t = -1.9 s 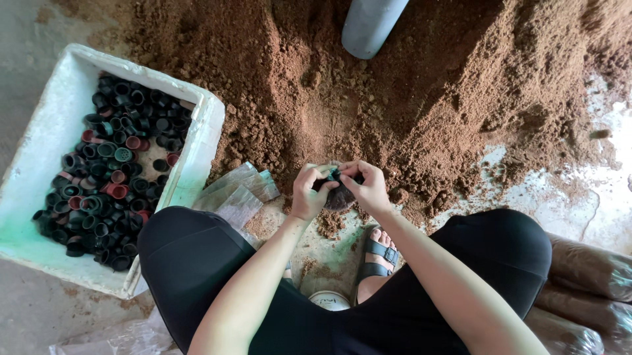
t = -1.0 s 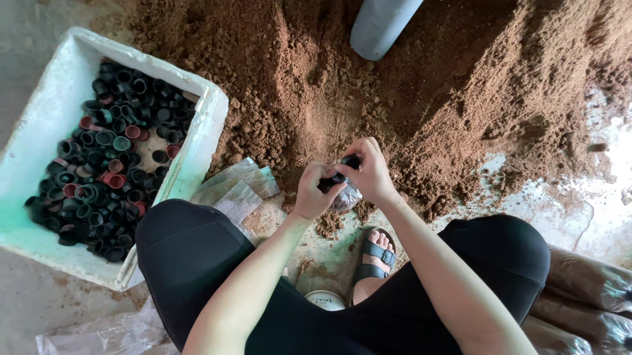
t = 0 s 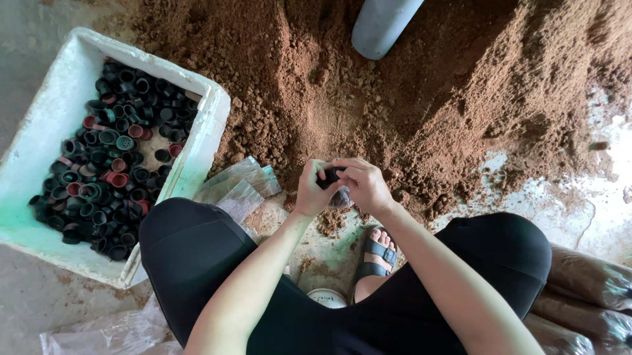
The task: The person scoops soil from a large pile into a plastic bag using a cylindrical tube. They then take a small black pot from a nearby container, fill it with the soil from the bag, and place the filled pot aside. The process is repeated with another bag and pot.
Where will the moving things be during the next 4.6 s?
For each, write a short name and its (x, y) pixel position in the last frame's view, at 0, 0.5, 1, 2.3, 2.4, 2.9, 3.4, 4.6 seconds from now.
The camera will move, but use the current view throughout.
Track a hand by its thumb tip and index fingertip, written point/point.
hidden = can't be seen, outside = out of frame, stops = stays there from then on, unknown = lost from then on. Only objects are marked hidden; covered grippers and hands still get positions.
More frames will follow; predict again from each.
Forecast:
soil-filled plastic bag: (340, 195) (332, 190) (333, 191) (332, 182) (334, 182) (426, 158) outside (571, 298)
black plastic cap: (328, 177) (327, 175) (330, 172) (333, 168) (333, 169) (431, 139) outside (595, 296)
left hand: (344, 182)/(324, 179) (352, 206)/(326, 163) (351, 211)/(330, 166) (304, 156)/(309, 156) (316, 152)/(328, 163) (434, 124)/(433, 133) outside (597, 289)/(568, 268)
right hand: (335, 175)/(340, 178) (333, 180)/(342, 186) (325, 184)/(337, 174) (358, 158)/(350, 170) (360, 155)/(344, 173) (469, 130)/(430, 131) outside (606, 314)/(587, 308)

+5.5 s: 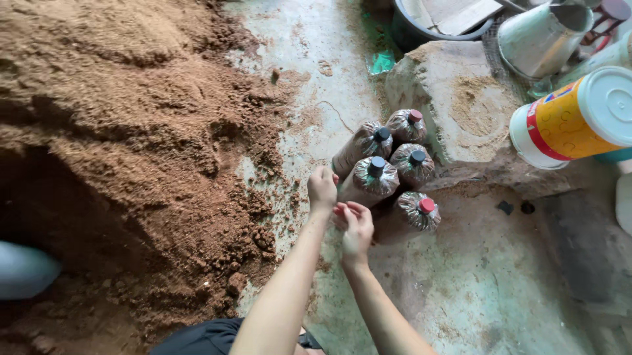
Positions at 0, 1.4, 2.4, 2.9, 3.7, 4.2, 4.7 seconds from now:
left hand: (330, 170)/(338, 179) outside outside outside outside outside outside
right hand: (347, 207)/(349, 202) outside outside outside outside outside outside

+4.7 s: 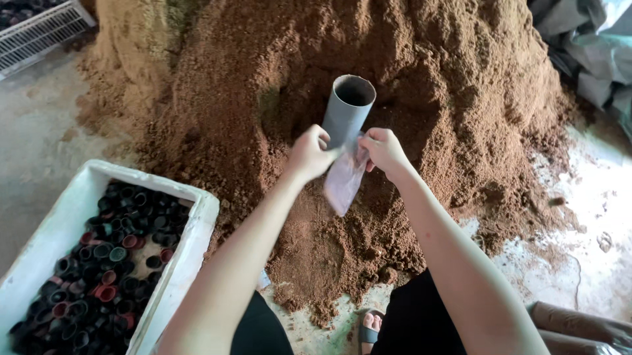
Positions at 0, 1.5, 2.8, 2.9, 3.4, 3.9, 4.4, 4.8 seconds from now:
empty clear plastic bag: (345, 180) (335, 202) (323, 189) (325, 191) (325, 197) (299, 219) (302, 219) (300, 231)
gray cylindrical tube: (347, 111) (347, 111) (381, 97) (381, 100) (371, 100) (364, 125) (359, 142) (351, 148)
left hand: (340, 155)/(330, 142) (321, 163)/(322, 170) (316, 166)/(316, 173) (318, 169)/(318, 173) (319, 175)/(321, 180) (306, 174)/(318, 174) (319, 164)/(311, 159) (337, 182)/(327, 167)
right hand: (361, 141)/(360, 148) (361, 169)/(366, 171) (436, 60)/(429, 55) (435, 62)/(431, 58) (414, 58)/(412, 67) (403, 93)/(401, 106) (394, 111)/(397, 122) (379, 116)/(383, 126)

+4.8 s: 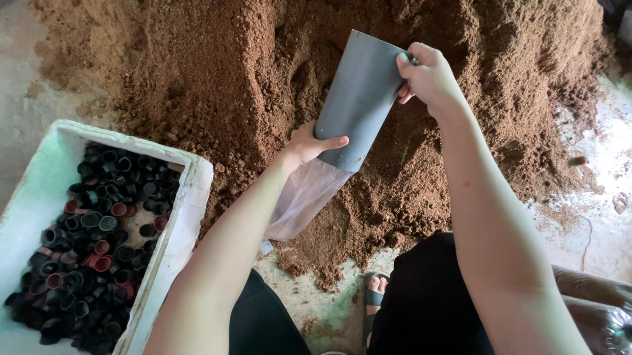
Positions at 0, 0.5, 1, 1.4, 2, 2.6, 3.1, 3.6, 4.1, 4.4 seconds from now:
empty clear plastic bag: (304, 197) (304, 202) (309, 194) (308, 185) (311, 199) (310, 201) (322, 205) (312, 213) (309, 215) (308, 220)
gray cylindrical tube: (359, 101) (351, 111) (339, 88) (310, 64) (303, 73) (305, 74) (309, 72) (331, 75) (335, 68) (323, 69)
left hand: (347, 140)/(332, 123) (349, 149)/(326, 115) (343, 124)/(324, 104) (329, 97)/(304, 86) (326, 107)/(297, 90) (329, 107)/(300, 94) (336, 109)/(298, 89) (343, 116)/(314, 91) (339, 141)/(308, 84) (324, 125)/(304, 89)
right hand: (399, 58)/(403, 70) (384, 60)/(392, 74) (361, 137)/(358, 139) (326, 168)/(327, 142) (325, 152)/(327, 151) (323, 153)/(325, 153) (322, 147)/(334, 152) (330, 148)/(340, 150) (326, 141)/(339, 142) (346, 135)/(343, 134)

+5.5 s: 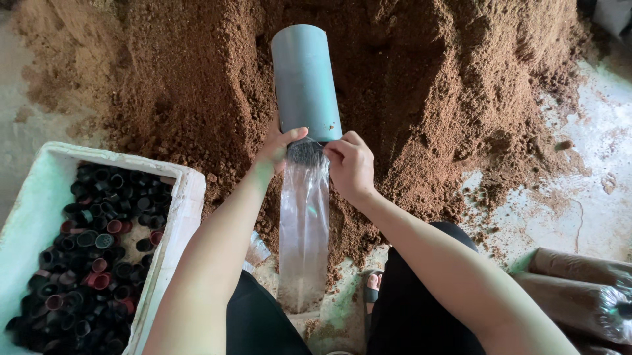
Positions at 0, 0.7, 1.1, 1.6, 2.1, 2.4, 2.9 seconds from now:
empty clear plastic bag: (304, 227) (312, 221) (311, 221) (324, 214) (314, 217) (318, 226) (311, 234)
gray cylindrical tube: (306, 86) (308, 74) (305, 68) (305, 54) (310, 60) (322, 64) (321, 72)
left hand: (313, 128)/(296, 104) (311, 124)/(295, 98) (308, 120)/(293, 93) (314, 116)/(295, 83) (315, 128)/(293, 80) (312, 124)/(301, 85) (305, 131)/(297, 103)
right hand: (326, 151)/(327, 149) (343, 136)/(341, 148) (340, 129)/(341, 140) (350, 116)/(349, 129) (347, 119)/(350, 130) (354, 122)/(354, 136) (342, 129)/(345, 134)

